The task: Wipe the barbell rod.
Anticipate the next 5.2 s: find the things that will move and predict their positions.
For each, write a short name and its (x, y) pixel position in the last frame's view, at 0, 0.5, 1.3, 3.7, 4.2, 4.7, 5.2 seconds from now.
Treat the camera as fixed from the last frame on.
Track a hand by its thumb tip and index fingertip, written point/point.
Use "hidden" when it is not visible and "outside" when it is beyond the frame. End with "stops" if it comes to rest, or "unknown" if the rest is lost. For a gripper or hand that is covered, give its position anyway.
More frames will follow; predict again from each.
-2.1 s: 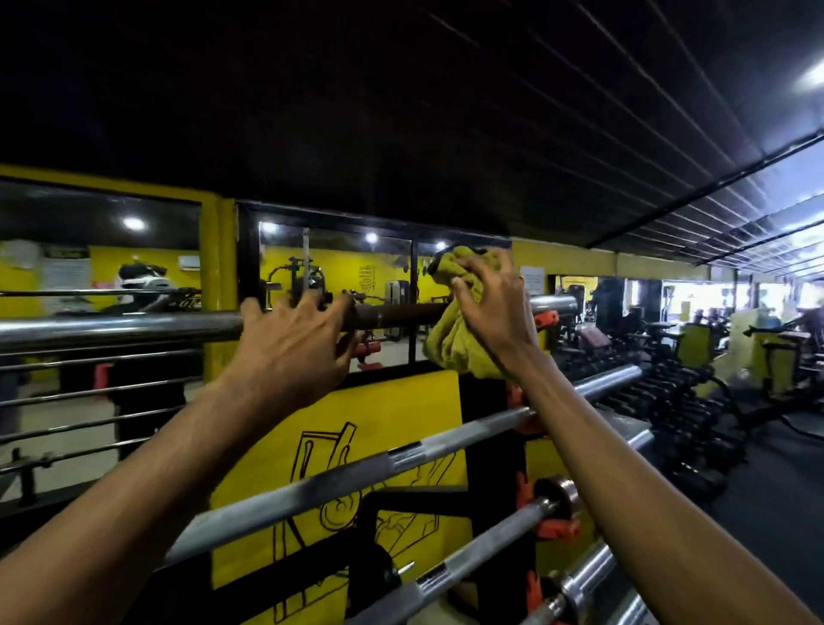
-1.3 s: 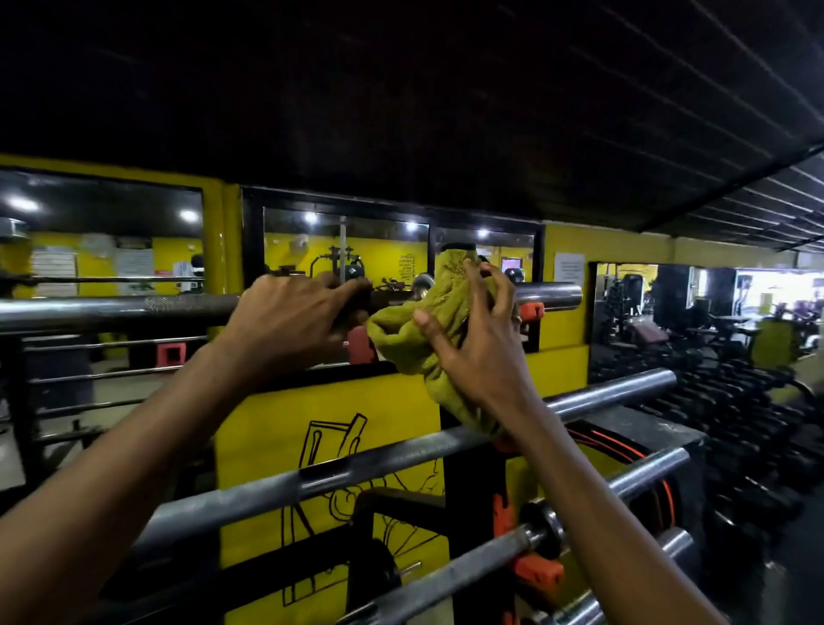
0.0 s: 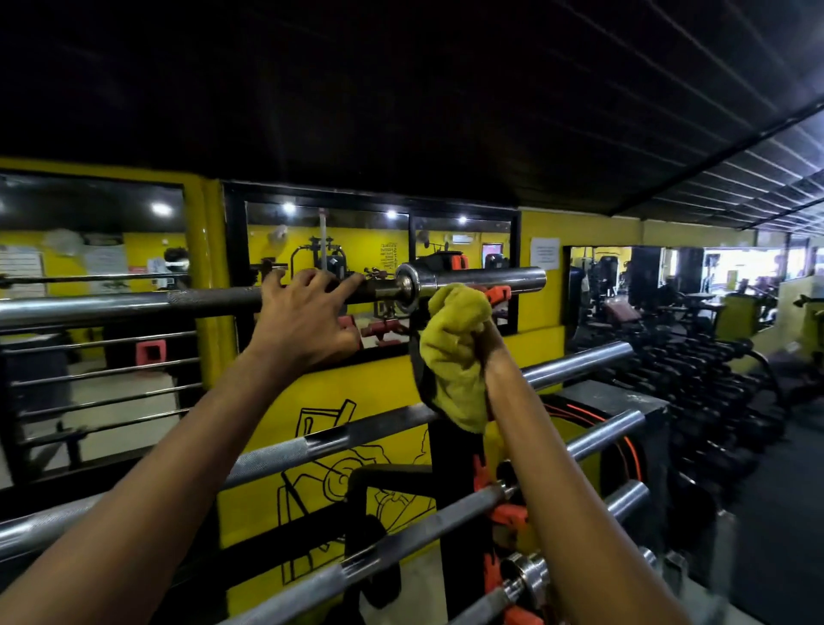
yellow-green cleaning cloth: (456, 350) (447, 295) (482, 275) (519, 323) (515, 296) stops
left hand: (362, 324)/(355, 268) (371, 329)/(359, 271) (445, 290)/(434, 250) (418, 287)/(395, 256) (437, 297)/(417, 249) (454, 304)/(431, 268) (442, 305)/(430, 266)
right hand: (452, 321)/(449, 327) (429, 262)/(431, 244) (467, 239)/(481, 237) (516, 306)/(507, 305) (513, 278)/(525, 258) (506, 262)/(520, 245) (505, 265)/(522, 242)

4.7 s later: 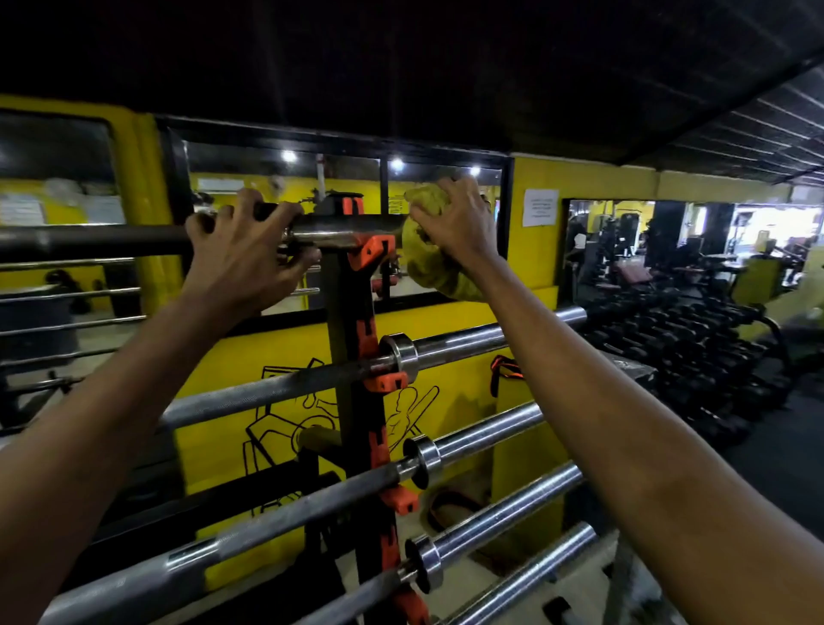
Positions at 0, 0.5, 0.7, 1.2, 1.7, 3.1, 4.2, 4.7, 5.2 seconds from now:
yellow-green cleaning cloth: (435, 247) (433, 246) (438, 247) (546, 325) (557, 333) (451, 360) (465, 409) (465, 351) (488, 345)
left hand: (318, 257)/(294, 210) (308, 258)/(293, 208) (339, 261)/(305, 217) (463, 344)/(457, 314) (444, 364)/(421, 333) (415, 374)/(393, 336) (412, 377)/(392, 340) (414, 370)/(397, 327) (419, 363)/(400, 331)
right hand: (409, 206)/(435, 185) (409, 209)/(438, 181) (418, 216)/(442, 187) (528, 301)/(542, 282) (534, 299)/(548, 295) (434, 348)/(440, 321) (489, 386)/(465, 386) (449, 325)/(464, 302) (462, 315)/(469, 310)

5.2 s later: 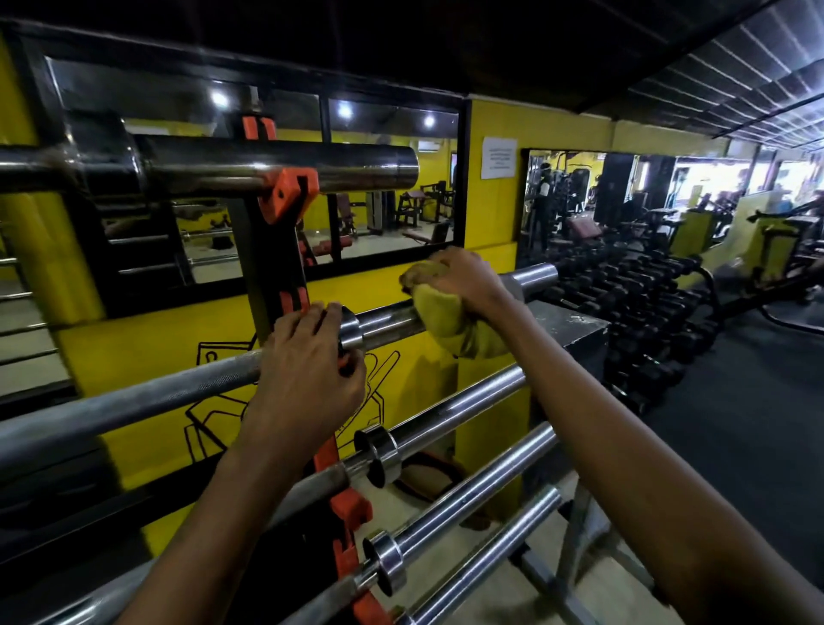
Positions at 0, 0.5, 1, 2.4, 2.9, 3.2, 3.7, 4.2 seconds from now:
yellow-green cleaning cloth: (451, 313) (466, 315) (475, 338) (526, 280) (521, 284) (518, 287) (512, 292) (412, 336)
left hand: (364, 343)/(338, 303) (394, 324)/(390, 289) (398, 322)/(392, 287) (409, 325)/(398, 285) (405, 321)/(401, 282) (403, 324)/(404, 285) (399, 325)/(394, 292) (222, 399)/(217, 353)
right hand: (418, 278)/(426, 271) (474, 295)/(503, 285) (490, 337)/(477, 332) (519, 252)/(549, 253) unknown

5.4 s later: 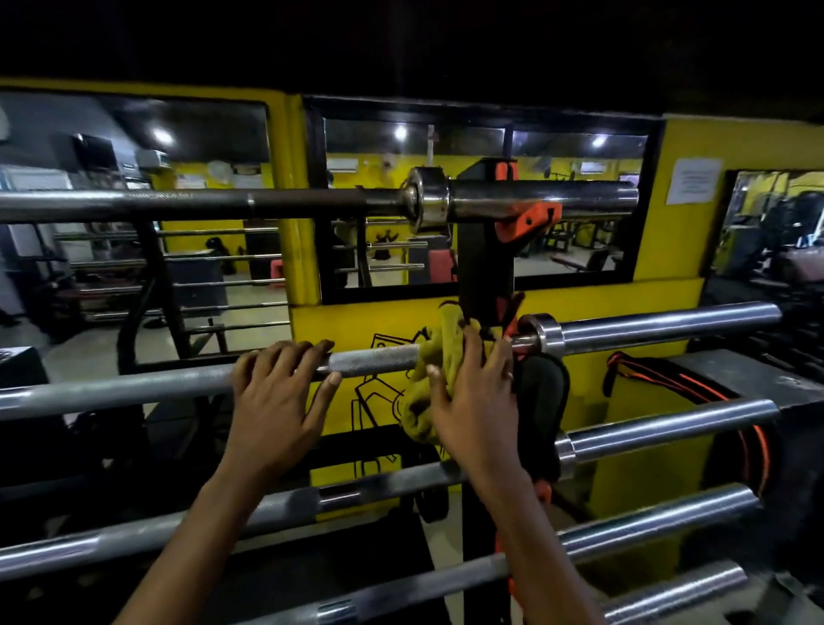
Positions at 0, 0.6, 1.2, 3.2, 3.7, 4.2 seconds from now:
yellow-green cleaning cloth: (451, 374) (451, 368) (422, 365) hidden hidden (380, 375)
left hand: (333, 373)/(325, 347) (324, 381)/(329, 331) (271, 385)/(274, 353) (276, 383)/(276, 352) (276, 382)/(276, 352) (270, 391)/(271, 351)
right hand: (427, 365)/(462, 323) (424, 369)/(450, 318) (391, 317)/(425, 306) unknown

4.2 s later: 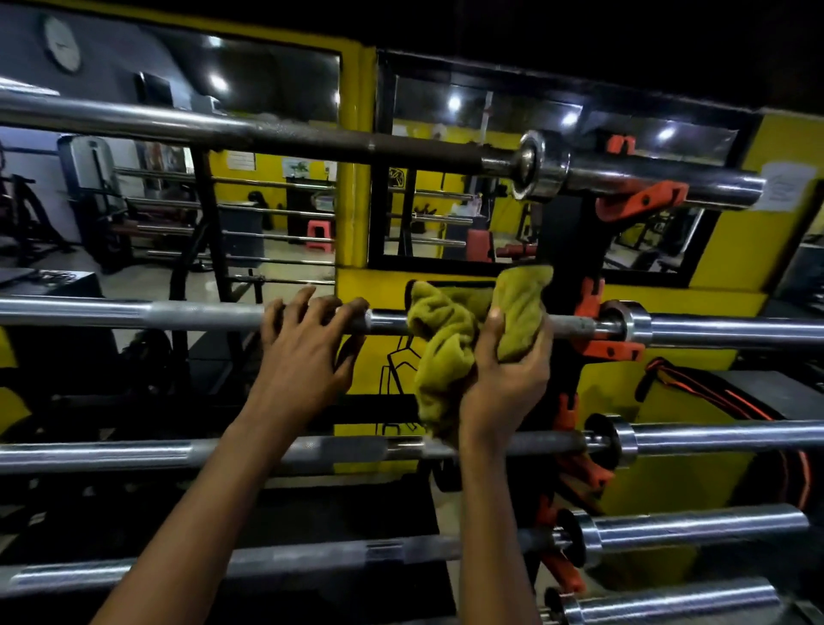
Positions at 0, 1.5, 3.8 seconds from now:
yellow-green cleaning cloth: (471, 338) (371, 338) (318, 313)
left hand: (361, 337)/(361, 300) (202, 313)/(205, 302) (62, 312)/(104, 287)
right hand: (503, 305)/(533, 291) (324, 285)/(375, 280) (264, 276)/(333, 264)

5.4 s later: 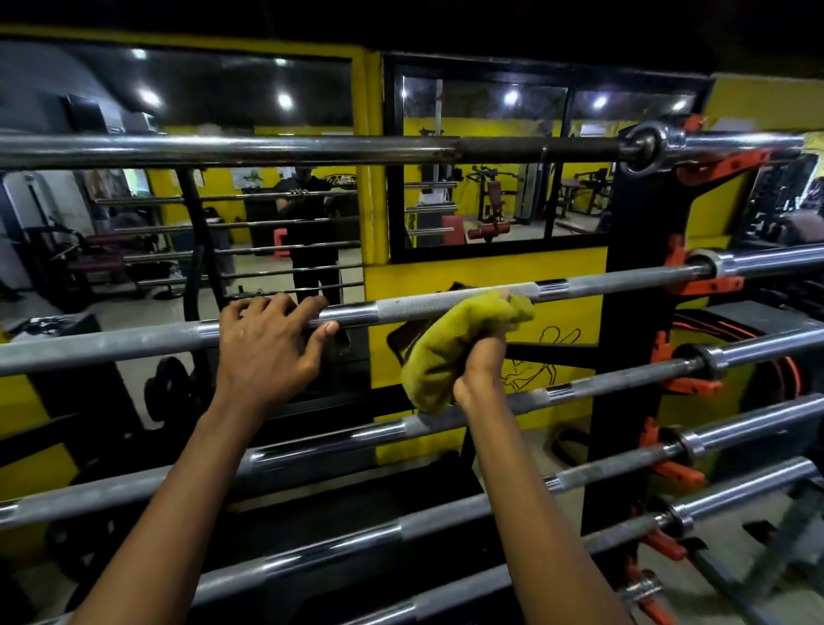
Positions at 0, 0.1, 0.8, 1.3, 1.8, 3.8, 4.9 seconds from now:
yellow-green cleaning cloth: hidden (464, 342) (425, 307) (380, 313) (299, 318) (236, 395) (213, 343)
left hand: (331, 324)/(318, 303) (329, 324)/(318, 304) (205, 308)/(194, 329) (169, 328)/(172, 334) (153, 329)/(166, 325) (25, 350)/(54, 333) outside

